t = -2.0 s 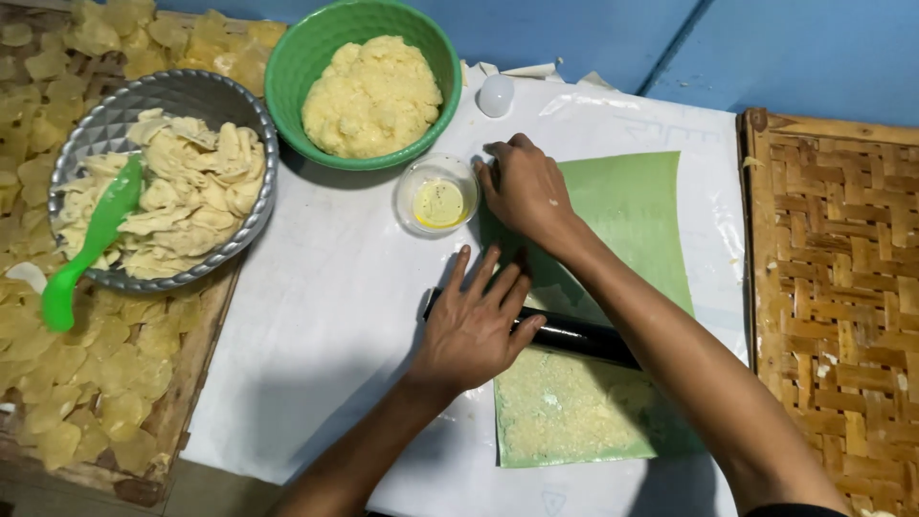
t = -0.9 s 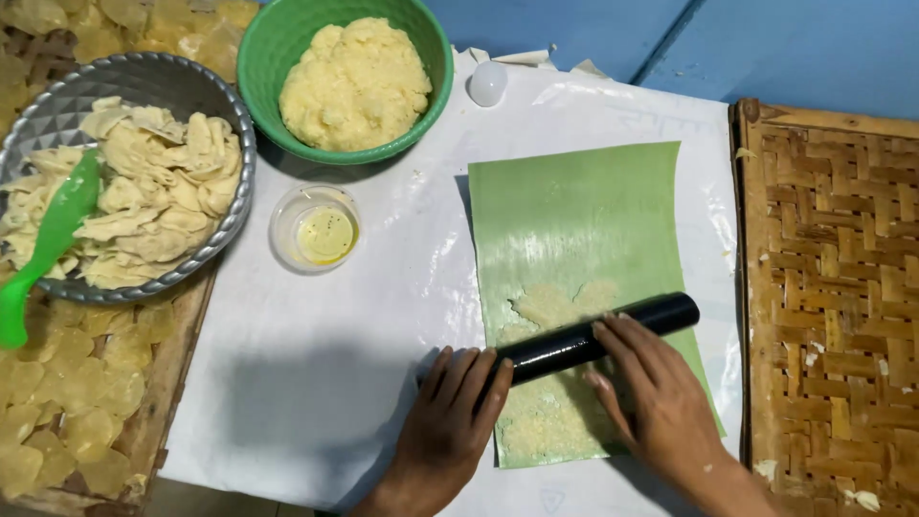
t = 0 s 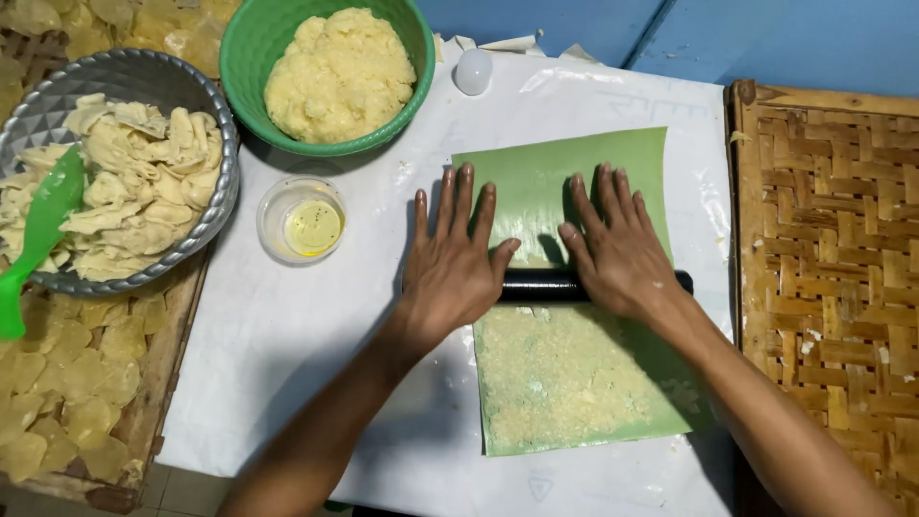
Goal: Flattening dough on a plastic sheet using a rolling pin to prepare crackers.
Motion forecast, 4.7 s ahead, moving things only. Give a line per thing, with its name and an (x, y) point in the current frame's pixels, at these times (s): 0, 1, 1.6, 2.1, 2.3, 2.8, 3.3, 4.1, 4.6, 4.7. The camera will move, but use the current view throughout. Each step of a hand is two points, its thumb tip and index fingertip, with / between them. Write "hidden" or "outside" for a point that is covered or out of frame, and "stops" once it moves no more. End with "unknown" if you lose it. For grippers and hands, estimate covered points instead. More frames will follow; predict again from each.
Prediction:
black rolling pin: (549, 286) (546, 328) (546, 364) (535, 307) (545, 352) (539, 296) (542, 295) (537, 302) (547, 340) (547, 338)
left hand: (522, 243)/(490, 189) (520, 322)/(483, 268) (517, 410)/(487, 340) (509, 270)/(472, 209) (519, 380)/(485, 320) (517, 254)/(475, 192) (520, 264)/(480, 211) (518, 317)/(483, 266) (465, 374)/(501, 342) (487, 360)/(499, 334)
right hand: (557, 228)/(572, 179) (570, 300)/(570, 243) (599, 385)/(615, 321) (581, 248)/(598, 194) (592, 352)/(607, 293) (587, 230)/(606, 178) (583, 238)/(606, 184) (570, 244)/(582, 198) (528, 265)/(538, 250) (561, 266)/(539, 233)

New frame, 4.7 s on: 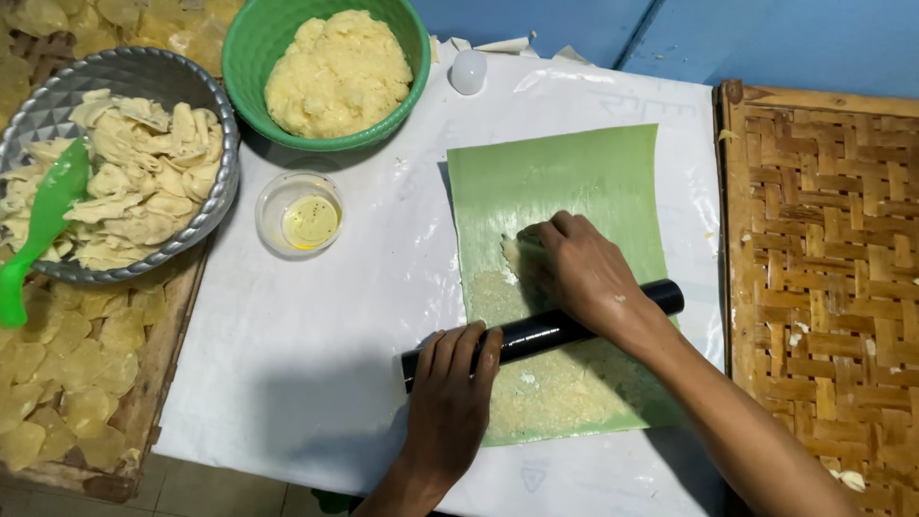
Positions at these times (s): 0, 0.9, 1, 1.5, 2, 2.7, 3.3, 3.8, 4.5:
black rolling pin: (543, 333) (559, 418) (561, 417) (563, 412) (536, 354) (536, 318) (534, 367) (529, 285) (530, 330)
left hand: (484, 356)/(496, 330) (493, 430)/(513, 409) (493, 428)/(513, 409) (493, 421)/(512, 401) (464, 380)/(494, 342) (489, 240)/(441, 188) (511, 394)/(490, 344) (518, 218)/(467, 160) (520, 355)/(486, 296)
right hand: (557, 265)/(535, 232) (557, 371)/(528, 346) (549, 376)/(517, 329) (510, 353)/(505, 342) (568, 358)/(563, 316) (550, 234)/(567, 179) (577, 387)/(590, 329) (571, 193)/(597, 138) (581, 349)/(594, 292)

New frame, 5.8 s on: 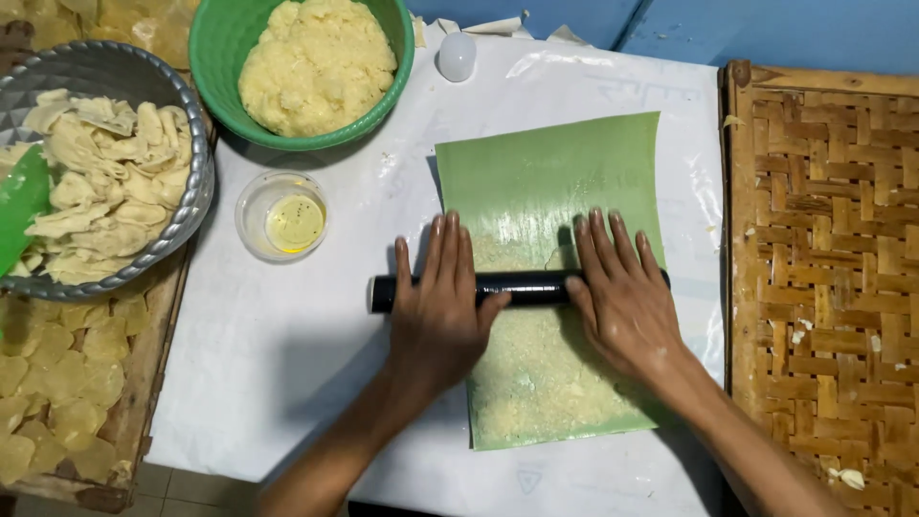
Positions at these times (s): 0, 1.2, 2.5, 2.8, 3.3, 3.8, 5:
black rolling pin: (520, 290) (529, 313) (539, 283) (549, 353) (541, 288) (541, 337) (536, 305)
left hand: (517, 296)/(466, 229) (516, 355)/(474, 285) (509, 262)/(471, 207) (522, 432)/(490, 360) (514, 289)/(472, 222) (525, 428)/(481, 349) (442, 353)/(492, 309)
right hand: (565, 280)/(577, 224) (578, 332)/(596, 264) (586, 248)/(615, 187) (608, 406)/(631, 337) (592, 285)/(606, 222) (593, 389)/(609, 325) (494, 220)/(483, 196)

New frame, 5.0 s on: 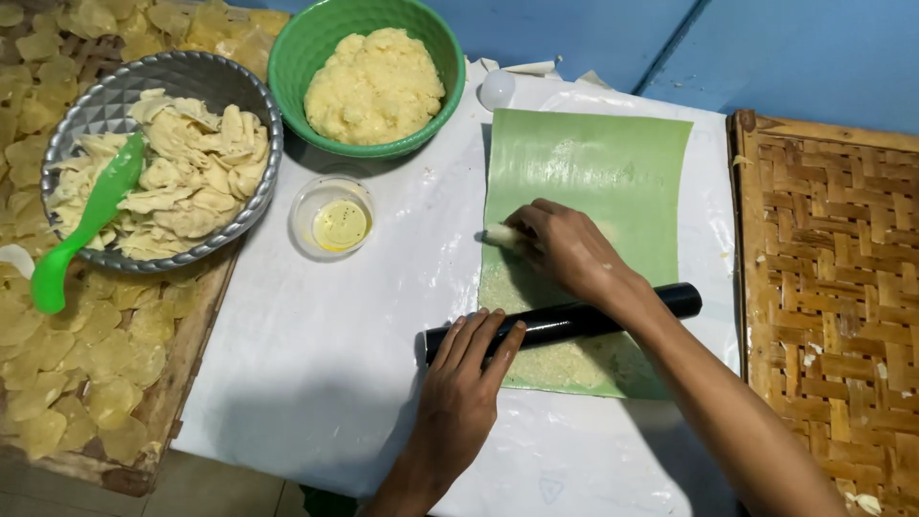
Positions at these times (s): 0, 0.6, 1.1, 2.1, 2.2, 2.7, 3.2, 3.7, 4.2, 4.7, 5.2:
black rolling pin: (561, 323) (558, 324) (566, 332) (551, 269) (550, 262) (555, 303) (554, 263) (554, 243) (557, 299) (555, 265) (554, 329)
left hand: (470, 366)/(521, 325) (488, 329)/(514, 307) (494, 349)/(510, 334) (514, 234)/(483, 199) (513, 222)/(483, 175) (531, 320)/(497, 256) (522, 225)/(495, 169) (520, 185)/(492, 141) (526, 322)/(501, 261) (526, 239)/(496, 187) (518, 397)/(499, 329)
right hand: (520, 246)/(511, 224) (572, 300)/(554, 283) (510, 322)/(492, 315) (550, 221)/(559, 180) (552, 202)/(563, 159) (562, 300)/(576, 243) (561, 209)/(578, 166) (565, 171)/(585, 135) (572, 309)/(586, 253) (568, 240)/(580, 189) (573, 382)/(583, 318)

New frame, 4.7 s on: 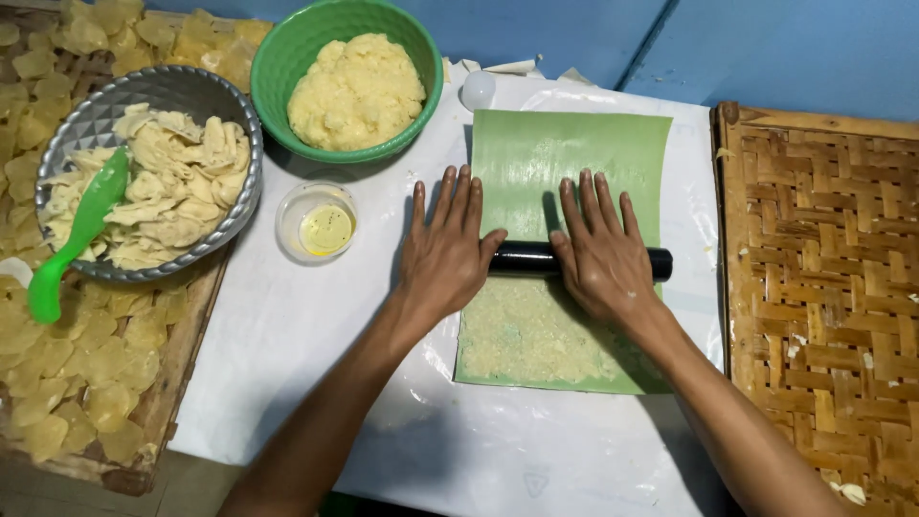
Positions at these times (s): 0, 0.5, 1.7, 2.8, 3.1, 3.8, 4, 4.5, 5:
black rolling pin: (538, 258) (538, 322) (547, 304) (554, 329) (555, 277) (564, 261) (576, 258) (561, 245) (564, 246)
left hand: (507, 234)/(477, 184) (504, 389)/(481, 323) (513, 289)/(496, 252) (512, 358)/(490, 294) (506, 241)/(481, 194) (470, 223)/(465, 219) (470, 221)/(476, 217) (494, 186)/(483, 196) (485, 198)/(470, 213)
right hand: (550, 233)/(561, 183) (559, 374)/(566, 310) (583, 322)/(597, 255) (585, 374)/(607, 311) (535, 388)/(565, 289) (393, 69)/(370, 27) (374, 51)/(358, 21) (361, 36)/(376, 16) (374, 6)/(383, 15)

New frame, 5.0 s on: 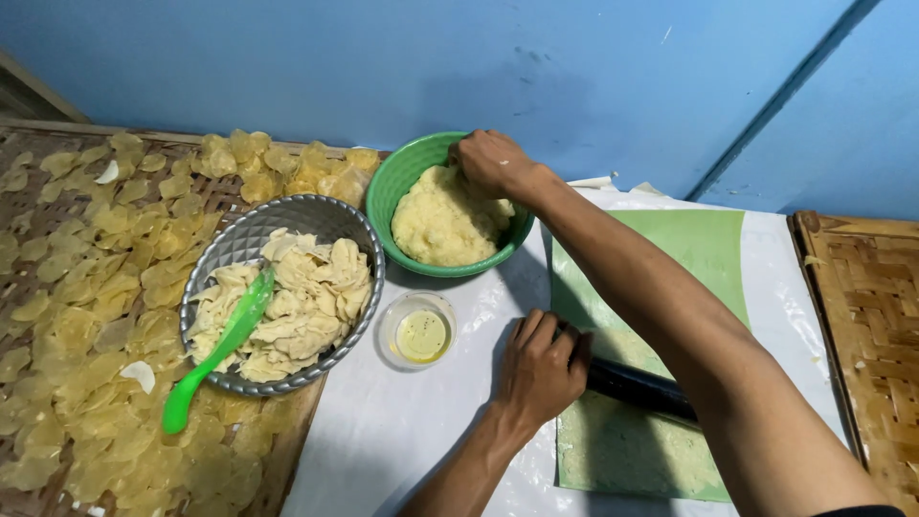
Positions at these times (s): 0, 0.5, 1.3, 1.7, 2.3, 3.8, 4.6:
black rolling pin: (666, 398) (669, 403) (666, 409) (679, 422) (661, 322) (675, 452) (656, 432)
small lump of dough: hidden hidden hidden (634, 289) (714, 450) hidden (627, 469)
left hand: (577, 342)/(563, 356) (583, 340)/(578, 349) (590, 345)/(577, 352) (602, 421)/(595, 370) (592, 370)/(557, 349) (633, 490)/(585, 450) (604, 414)/(574, 351)
right hand: (466, 168)/(472, 174) (487, 187)/(473, 160) (500, 201)/(499, 190) (636, 292)/(633, 272) (741, 463)/(729, 438) (680, 459)/(686, 409) (649, 407)/(652, 348)

